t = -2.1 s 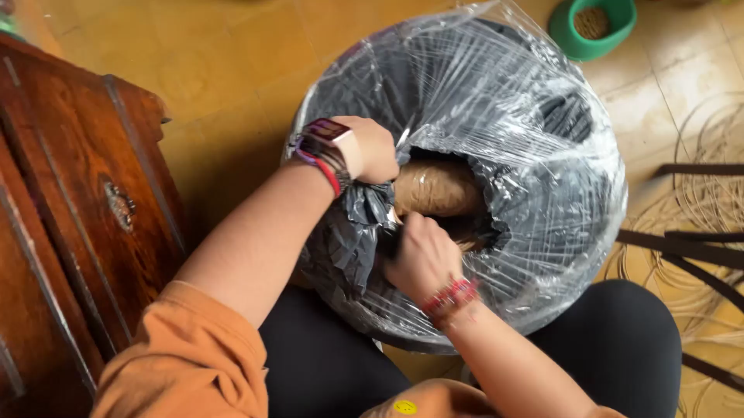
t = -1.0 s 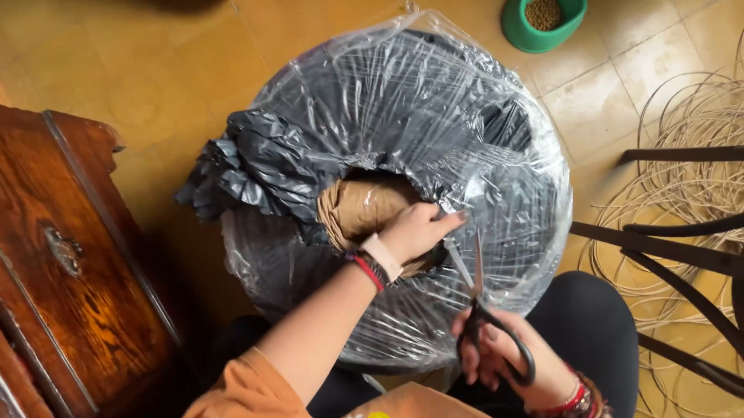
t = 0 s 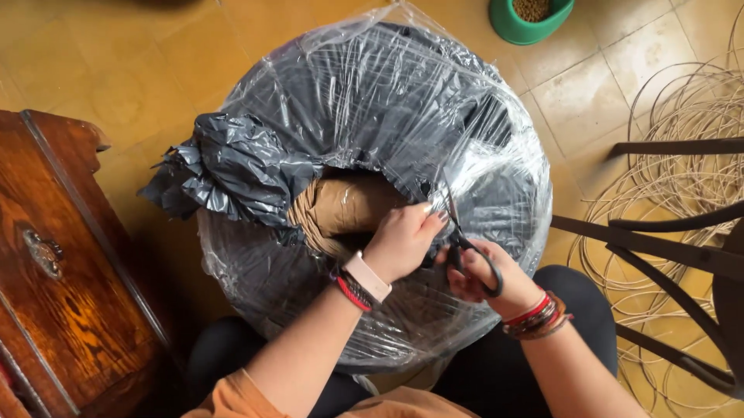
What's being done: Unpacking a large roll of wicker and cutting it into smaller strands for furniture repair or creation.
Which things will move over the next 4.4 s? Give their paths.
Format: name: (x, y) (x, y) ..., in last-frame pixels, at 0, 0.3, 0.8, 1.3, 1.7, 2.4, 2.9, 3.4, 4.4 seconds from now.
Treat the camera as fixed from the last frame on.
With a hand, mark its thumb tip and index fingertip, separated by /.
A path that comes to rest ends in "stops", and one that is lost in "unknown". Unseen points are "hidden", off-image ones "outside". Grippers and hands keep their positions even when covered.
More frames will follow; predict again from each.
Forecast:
black-handled scissors: (458, 236) (453, 220) (442, 166) (474, 228) (431, 155) (465, 158) (403, 126) (343, 127) (457, 214)
crumpled black plastic wrapping: (227, 168) (227, 168) (227, 168) (227, 168) (227, 168) (227, 168) (227, 168) (191, 151) (187, 138)
left hand: (442, 213)/(425, 233) (440, 215)/(428, 233) (390, 212)/(388, 186) (414, 166)/(409, 188) (411, 162)/(414, 189) (382, 144)/(380, 176) (397, 160)/(406, 192) (259, 145)/(252, 148) (327, 143)/(327, 144)
right hand: (463, 249)/(449, 267) (459, 229)/(461, 255) (445, 171)/(450, 199) (496, 231)/(467, 263) (434, 160)/(457, 195) (477, 162)/(471, 194) (409, 146)/(433, 145) (350, 143)/(372, 147) (443, 235)/(450, 221)

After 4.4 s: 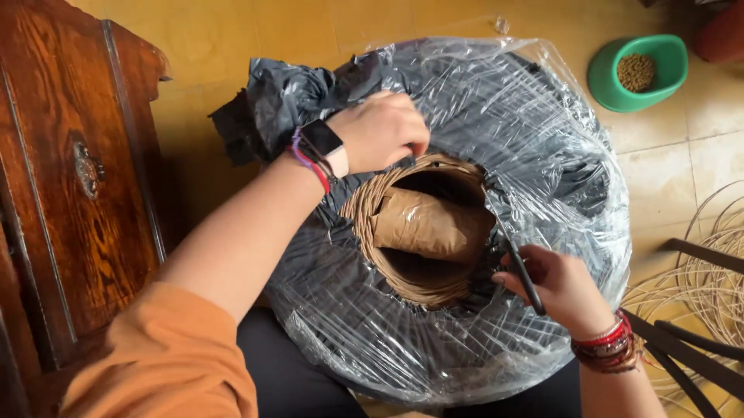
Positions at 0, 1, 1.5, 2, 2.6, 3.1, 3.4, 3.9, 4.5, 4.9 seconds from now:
black-handled scissors: (517, 265) (524, 259) (528, 260) (525, 269) (511, 246) (518, 264) (360, 237) (372, 209) (379, 198) (380, 196)
small brown paper-wrapped roll: (428, 226) (428, 226) (465, 240) (462, 236) (466, 233) (437, 219) (437, 219) (448, 222) stops
crumpled black plastic wrapping: (285, 107) (313, 123) stops
left hand: (415, 154)/(415, 155) (486, 231)/(462, 203) (464, 210)/(430, 195) (469, 211)/(448, 204) (485, 220)/(469, 212) (506, 263)/(496, 225) (377, 248)/(399, 261) (375, 222)/(365, 214) (384, 208)/(367, 203) (384, 206)/(368, 203)
right hand: (497, 282)/(506, 269) (503, 277)/(511, 261) (509, 271)/(514, 262) (509, 280)/(515, 269) (500, 257)/(506, 248) (501, 272)/(528, 250) (462, 296)/(448, 281) (416, 169)/(414, 164) (424, 182)/(430, 180) (420, 178)/(431, 179)

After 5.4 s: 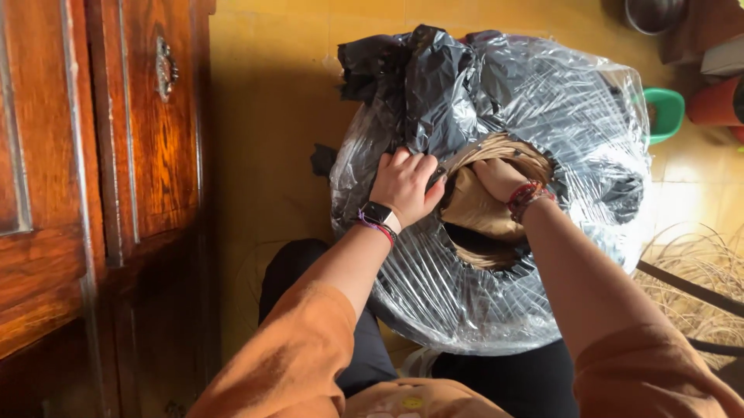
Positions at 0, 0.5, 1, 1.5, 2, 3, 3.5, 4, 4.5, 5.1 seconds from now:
black-handled scissors: (442, 171) (442, 168) (440, 170) (435, 166) (436, 166) (436, 169) (433, 167) (434, 161) (433, 159) (420, 178)
small brown paper-wrapped roll: (479, 207) (486, 207) (477, 211) (473, 209) (471, 212) (485, 208) (480, 210) (479, 214) (476, 214) (526, 401)
left hand: (445, 180)/(429, 175) (443, 182)/(428, 175) (441, 183)/(425, 179) (437, 178)/(422, 173) (438, 176)/(423, 171) (439, 179)/(423, 173) (432, 183)/(421, 172) (434, 174)/(423, 167) (436, 175)/(426, 162) (420, 192)/(416, 183)
right hand: (470, 159)/(479, 169) (466, 174)/(468, 183) (429, 181)/(441, 173) (432, 177)/(455, 177) (443, 181)/(457, 180) (444, 180)/(455, 190) (419, 205)/(429, 187) (419, 187)/(455, 189) (435, 183)/(463, 186) (490, 288)/(491, 267)

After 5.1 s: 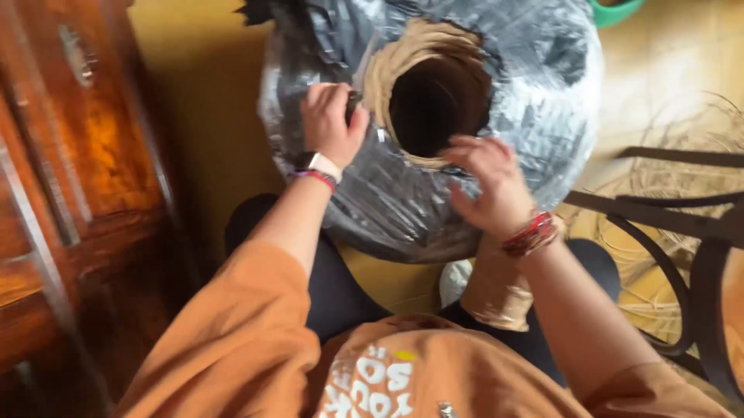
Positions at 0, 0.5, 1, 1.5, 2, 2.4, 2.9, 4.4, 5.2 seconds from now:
black-handled scissors: (356, 93) (407, 135) (408, 131) (407, 129) (409, 128) (411, 127) (407, 127) (406, 125) (410, 135)
small brown paper-wrapped roll: (502, 282) (489, 268) (526, 254) (518, 224) (498, 231) (479, 240) (487, 209) (487, 211) (496, 189)
left hand: (361, 109)/(353, 100) (415, 146)/(404, 137) (416, 143)/(403, 129) (415, 142)/(403, 127) (418, 142)/(404, 129) (421, 141)/(405, 128) (415, 137)/(402, 129) (413, 135)/(400, 129) (424, 143)/(430, 132)
right hand: (450, 186)/(444, 161) (500, 257)/(535, 221) (523, 284)/(568, 200) (491, 286)/(591, 191) (483, 291)/(540, 195) (486, 238)/(496, 201) (520, 220)/(482, 206) (516, 243)/(478, 232) (543, 174)/(477, 168)

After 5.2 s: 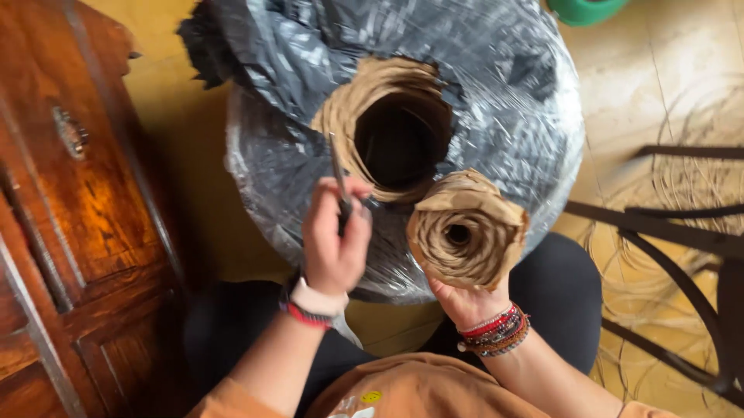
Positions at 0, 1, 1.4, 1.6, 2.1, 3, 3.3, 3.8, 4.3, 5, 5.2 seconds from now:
black-handled scissors: (344, 197) (353, 297) (417, 262) (343, 278) (372, 253) (431, 251) (454, 301) (449, 278) (419, 269) (453, 337) (469, 371)
small brown paper-wrapped roll: (465, 229) (356, 261) (247, 226) (167, 199) (290, 197) hidden hidden hidden hidden hidden hidden
tan wicker strand: hidden hidden hidden hidden hidden hidden (390, 182) (378, 247) (399, 184) (388, 201) (474, 173)
left hand: (360, 204)/(366, 192) (348, 327)/(327, 277) (227, 297)/(150, 266) (138, 250)/(137, 242) (279, 210)/(283, 212) (429, 127)/(445, 128) (411, 191)/(422, 187) (475, 326)/(467, 331) (458, 295)/(460, 321) (397, 209)/(407, 218) (464, 213)/(482, 229)
right hand: (509, 211)/(446, 207) (351, 293)/(325, 315) (467, 206)/(452, 240) (353, 213)/(353, 240) (377, 201)/(372, 223) (440, 211)/(439, 209) (459, 231)/(454, 238) (439, 197)/(406, 218) (397, 220)/(397, 238) (415, 295)/(429, 325) (422, 368)/(439, 403)

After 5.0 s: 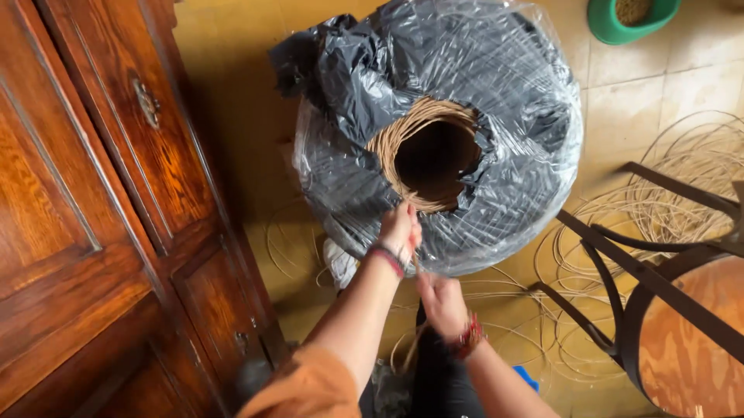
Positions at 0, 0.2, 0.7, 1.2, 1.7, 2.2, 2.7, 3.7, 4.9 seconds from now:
black-handled scissors: (447, 324) (455, 348) outside outside outside outside outside hidden hidden
tan wicker strand: (409, 207) (481, 219) (491, 327) (476, 410) outside outside outside outside outside
left hand: (414, 209)/(421, 220) (469, 248)/(479, 262) outside outside outside outside outside outside outside
right hand: (421, 283)/(427, 304) (423, 336)/(430, 357) (472, 353)/(476, 389) outside outside outside outside outside outside

